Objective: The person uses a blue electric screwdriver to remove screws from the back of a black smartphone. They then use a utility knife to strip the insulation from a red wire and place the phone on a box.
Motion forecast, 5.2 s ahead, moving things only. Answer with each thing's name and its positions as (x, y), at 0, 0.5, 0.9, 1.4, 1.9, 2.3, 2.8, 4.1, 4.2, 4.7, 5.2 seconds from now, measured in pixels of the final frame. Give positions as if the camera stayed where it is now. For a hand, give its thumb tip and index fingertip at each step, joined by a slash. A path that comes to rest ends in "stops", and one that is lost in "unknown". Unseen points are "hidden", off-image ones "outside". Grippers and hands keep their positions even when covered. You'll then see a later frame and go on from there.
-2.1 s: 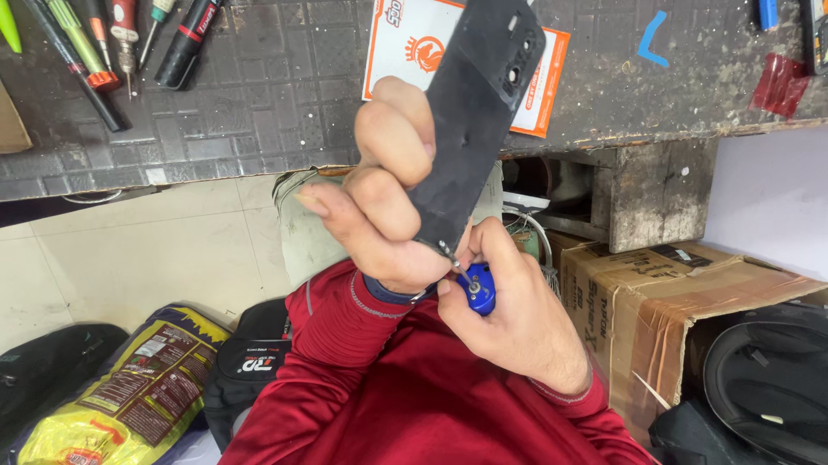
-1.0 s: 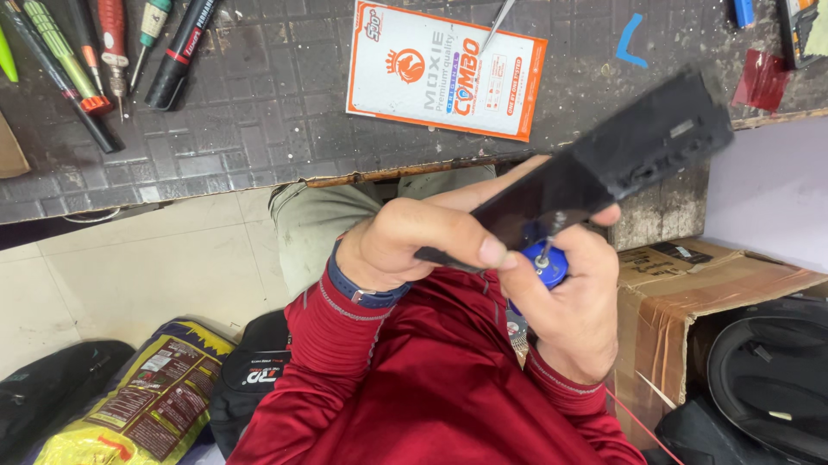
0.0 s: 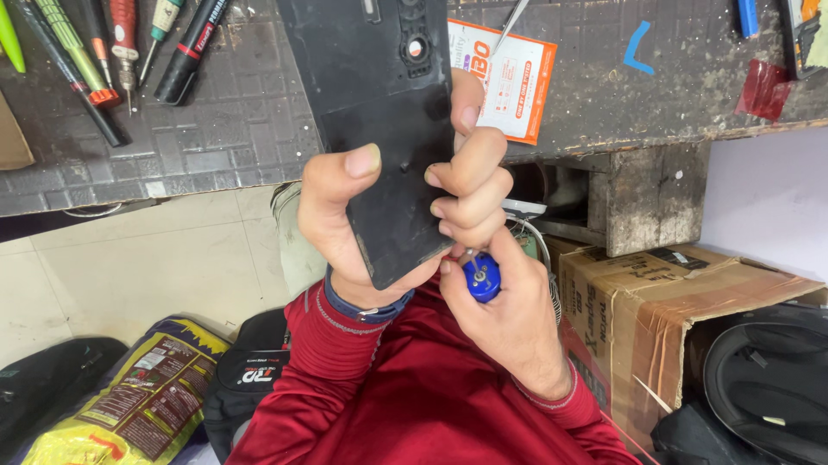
black smartphone back panel: (378, 127) (392, 128) (400, 127) (393, 125) (388, 124) stops
left hand: (355, 165)/(453, 143) (363, 146)/(456, 142) (375, 147)/(454, 145) (373, 151)/(440, 148) (366, 158)/(432, 146) (359, 159)/(430, 144) (360, 160)/(426, 146) (366, 167)/(426, 144) (368, 167)/(428, 144) (370, 167)/(429, 140) (378, 178)/(432, 143)

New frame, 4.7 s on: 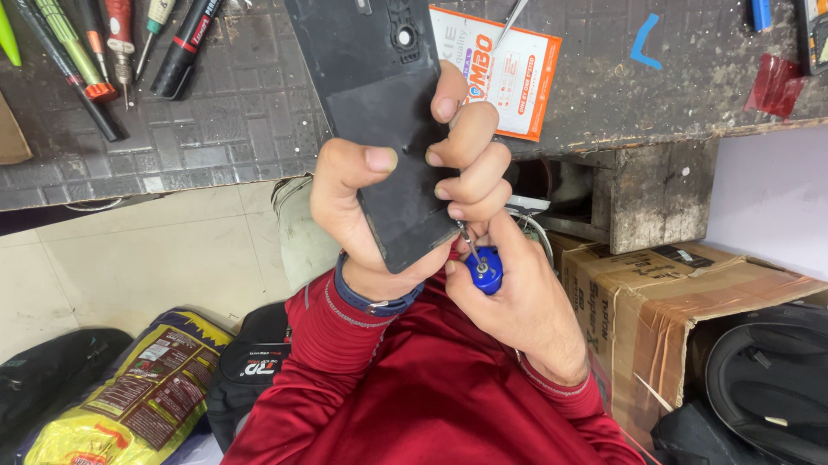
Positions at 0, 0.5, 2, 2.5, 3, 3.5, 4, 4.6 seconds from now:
left hand: (368, 164)/(428, 135) (376, 175)/(432, 139) (389, 183)/(436, 137) (389, 186)/(436, 139) (391, 195)/(437, 134) (393, 197)/(438, 128) (390, 193)/(443, 134) (409, 200)/(457, 137)
right hand: (453, 266)/(461, 225) (455, 265)/(462, 223) (456, 262)/(463, 205) (453, 266)/(459, 220) (450, 268)/(459, 219) (453, 269)/(457, 215) (451, 277)/(456, 196) (456, 275)/(463, 193)

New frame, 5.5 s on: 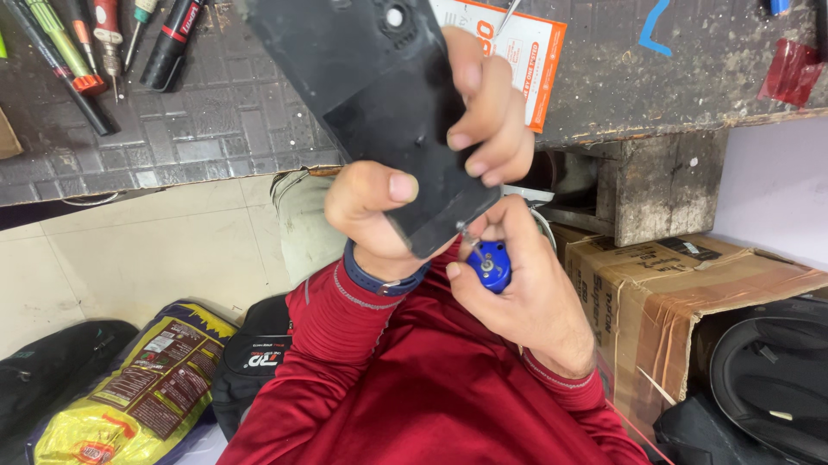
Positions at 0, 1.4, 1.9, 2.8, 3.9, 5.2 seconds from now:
black smartphone back panel: (388, 106) (351, 218) (315, 225) (330, 214) (324, 242) (318, 221)
blue electric screwdriver: (489, 265) (487, 257) (527, 240) (471, 270) (465, 274) (460, 277)
left hand: (398, 193)/(461, 82) (264, 147)/(352, 207) (210, 161)/(329, 214) (257, 152)/(360, 199) (260, 139)/(356, 220) (276, 114)/(355, 192)
right hand: (452, 265)/(474, 229) (456, 250)/(478, 214) (488, 220)/(522, 196) (440, 265)/(467, 223) (436, 269)/(464, 228) (431, 274)/(464, 242)

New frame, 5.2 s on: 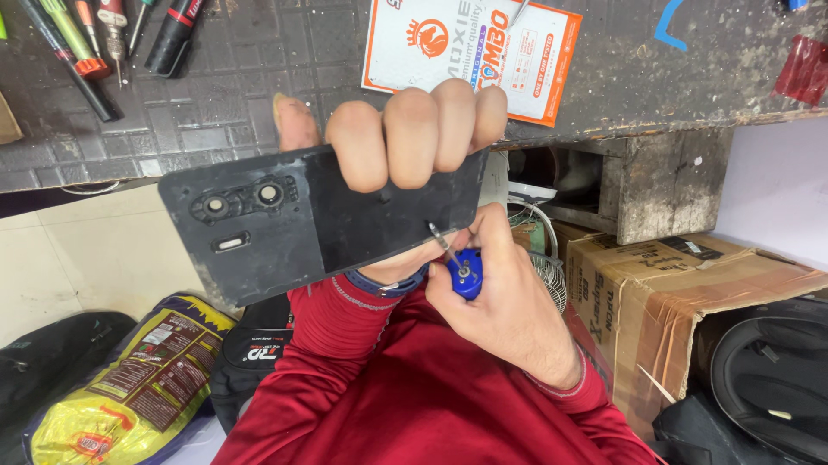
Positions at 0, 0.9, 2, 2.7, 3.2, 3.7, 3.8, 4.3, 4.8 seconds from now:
black smartphone back panel: (326, 213) (405, 208) (536, 122) (483, 107) (472, 104) (461, 103) (458, 102) (451, 100) (473, 112)
blue electric screwdriver: (464, 273) (517, 264) (587, 237) (492, 254) (486, 255) stops
left hand: (285, 102)/(364, 184) (365, 164)/(411, 194) (487, 112)/(593, 139) (448, 79)/(558, 114) (428, 70)/(546, 104) (414, 67)/(533, 103) (412, 67)/(530, 102) (403, 68)/(568, 91) (436, 75)/(564, 98)
right hand: (435, 268)/(469, 237) (474, 263)/(504, 214) (572, 200)/(602, 191) (463, 237)/(503, 210) (455, 241)/(492, 205) (458, 249)/(492, 193) (457, 253)/(493, 178) (457, 260)/(489, 187) (458, 253)/(501, 168)

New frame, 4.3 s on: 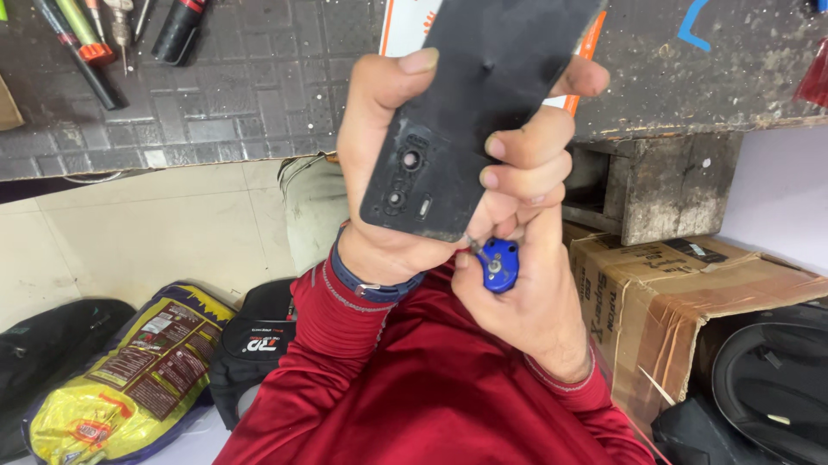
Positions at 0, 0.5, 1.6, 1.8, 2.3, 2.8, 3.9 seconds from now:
black smartphone back panel: (468, 97) (490, 110) (468, 80) (469, 78) (470, 78) (469, 84) (481, 90)
blue electric screwdriver: (498, 265) (494, 259) (480, 240) (481, 241) (489, 243) (490, 248) (496, 249)
left hand: (421, 63)/(590, 91) (455, 71)/(584, 97) (417, 43)/(559, 81) (422, 41)/(559, 83) (418, 38)/(560, 81) (418, 39)/(560, 91) (440, 47)/(574, 99)
right hand: (464, 259)/(499, 186) (464, 252)/(512, 167) (455, 243)/(477, 191) (456, 246)/(475, 194) (460, 248)/(479, 196) (465, 252)/(480, 203) (470, 258)/(488, 229)

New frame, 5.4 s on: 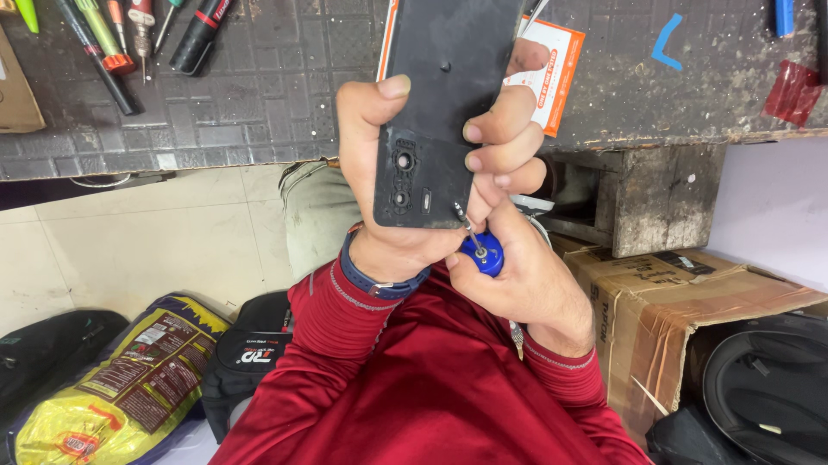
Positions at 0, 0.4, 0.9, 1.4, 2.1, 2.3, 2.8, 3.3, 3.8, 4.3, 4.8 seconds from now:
black smartphone back panel: (440, 93) (451, 98) (443, 106) (431, 107) (394, 90) (399, 99) (407, 100) (419, 98) (417, 106) (415, 111) (412, 113)
blue electric screwdriver: (483, 253) (483, 254) (482, 253) (474, 257) (471, 241) stops
left hand: (393, 81)/(533, 67) (407, 101)/(536, 71) (402, 129)/(531, 62) (394, 143)/(505, 63) (355, 115)/(415, 96) (359, 130)/(435, 97) (377, 141)/(450, 89) (387, 151)/(457, 111) (389, 160)/(433, 142) (390, 155)/(464, 98) (384, 162)/(451, 114)
right hand: (456, 263)/(457, 202) (454, 262)/(461, 214) (456, 263)/(458, 207) (446, 266)/(444, 190) (444, 242)/(445, 177) (443, 242)/(447, 178) (449, 241)/(461, 170) (446, 245)/(457, 175) (444, 249)/(453, 176) (447, 251)/(452, 171) (443, 246)/(456, 177)

